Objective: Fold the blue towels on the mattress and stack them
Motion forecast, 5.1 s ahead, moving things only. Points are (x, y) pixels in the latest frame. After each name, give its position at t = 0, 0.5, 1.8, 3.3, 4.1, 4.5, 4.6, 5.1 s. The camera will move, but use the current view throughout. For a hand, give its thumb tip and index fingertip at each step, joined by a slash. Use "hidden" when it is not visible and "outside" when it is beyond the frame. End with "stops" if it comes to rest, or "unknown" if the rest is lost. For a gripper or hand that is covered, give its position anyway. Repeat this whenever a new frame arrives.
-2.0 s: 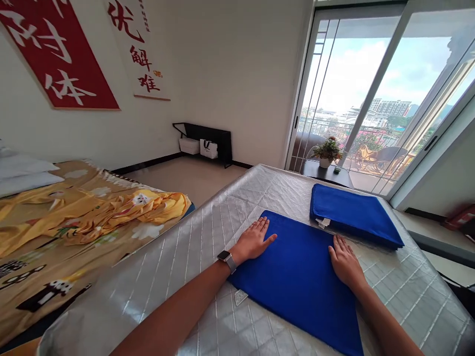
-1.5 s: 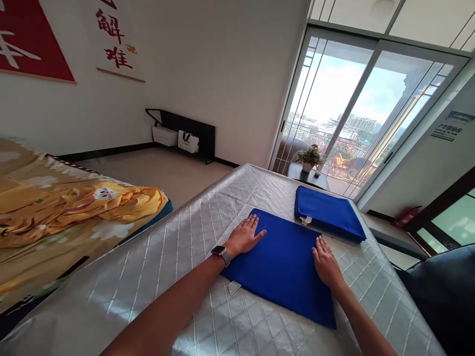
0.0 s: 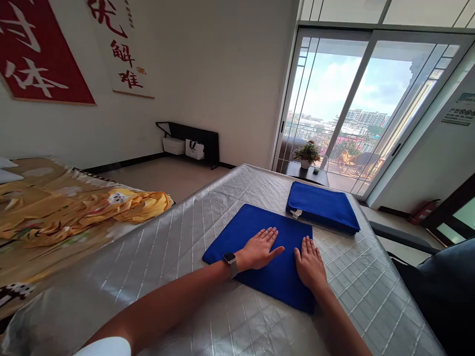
left hand: (282, 250)/(280, 233) (249, 238)/(248, 222) (247, 237)/(244, 222) (274, 268)/(275, 243) (239, 250)/(241, 229) stops
right hand: (296, 250)/(304, 239) (297, 251)/(304, 240) (295, 260)/(304, 247) (294, 262)/(302, 248) (294, 265)/(303, 251) (289, 274)/(300, 258) stops

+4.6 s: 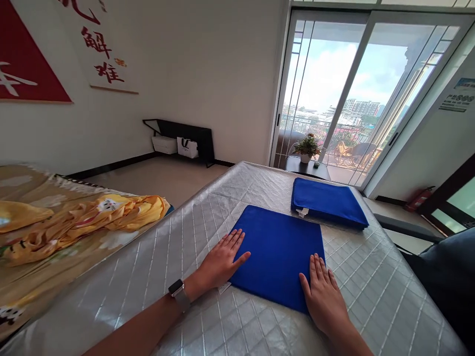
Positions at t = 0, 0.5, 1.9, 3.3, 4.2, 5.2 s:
left hand: (248, 256)/(247, 233) (248, 256)/(246, 234) (246, 271)/(248, 242) (245, 270)/(245, 242) (311, 300)/(312, 265) (242, 253)/(238, 233)
right hand: (302, 278)/(311, 259) (301, 277)/(312, 259) (303, 280)/(311, 260) (304, 288)/(311, 266) stops

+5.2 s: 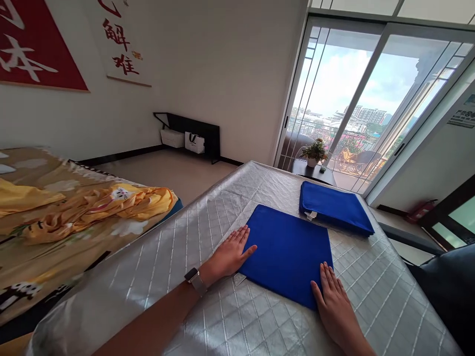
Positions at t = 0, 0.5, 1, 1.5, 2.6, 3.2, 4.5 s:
left hand: (256, 248)/(251, 229) (255, 248)/(250, 229) (255, 247)/(250, 229) (265, 246)/(256, 227) (274, 242)/(268, 224) (268, 236)/(260, 220) (268, 236)/(258, 221)
right hand: (313, 285)/(320, 266) (314, 257)/(321, 246) (314, 257)/(320, 245) (314, 256)/(320, 244) (316, 258)/(320, 245) (316, 257)/(321, 246) (316, 245)/(321, 236)

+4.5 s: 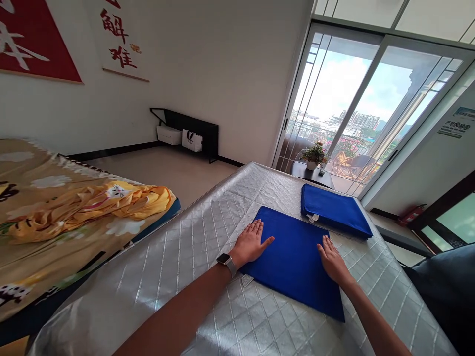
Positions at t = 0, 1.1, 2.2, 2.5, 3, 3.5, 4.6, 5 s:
left hand: (274, 238)/(263, 223) (273, 237)/(263, 221) (324, 241)/(318, 229) (304, 232)/(298, 220) (279, 218)/(272, 208) stops
right hand: (319, 248)/(323, 238) (316, 236)/(321, 229) stops

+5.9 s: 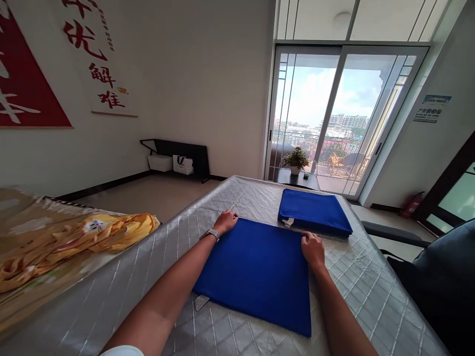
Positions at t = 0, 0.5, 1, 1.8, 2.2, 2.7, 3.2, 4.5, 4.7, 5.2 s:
left hand: (237, 218)/(238, 218) (237, 217)/(238, 218) (240, 213)/(242, 213) (297, 240)/(294, 230) (261, 227)/(258, 218) (249, 223)/(246, 216) (249, 223)/(246, 216) (294, 268)/(290, 248) (276, 253)/(272, 238) (236, 247)/(234, 231)

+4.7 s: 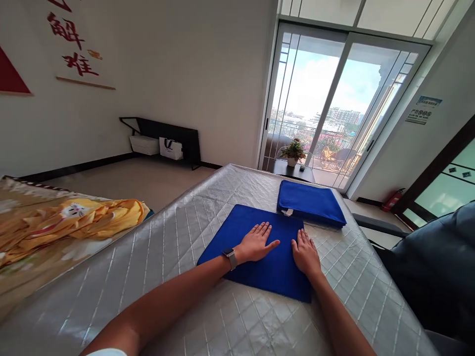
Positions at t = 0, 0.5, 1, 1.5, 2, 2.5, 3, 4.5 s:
left hand: (278, 242)/(272, 227) (238, 236)/(234, 221) (238, 237)/(234, 222) (237, 237)/(232, 222) (237, 237)/(234, 222) (278, 250)/(273, 232) (279, 260)/(277, 241) (234, 250)/(232, 231)

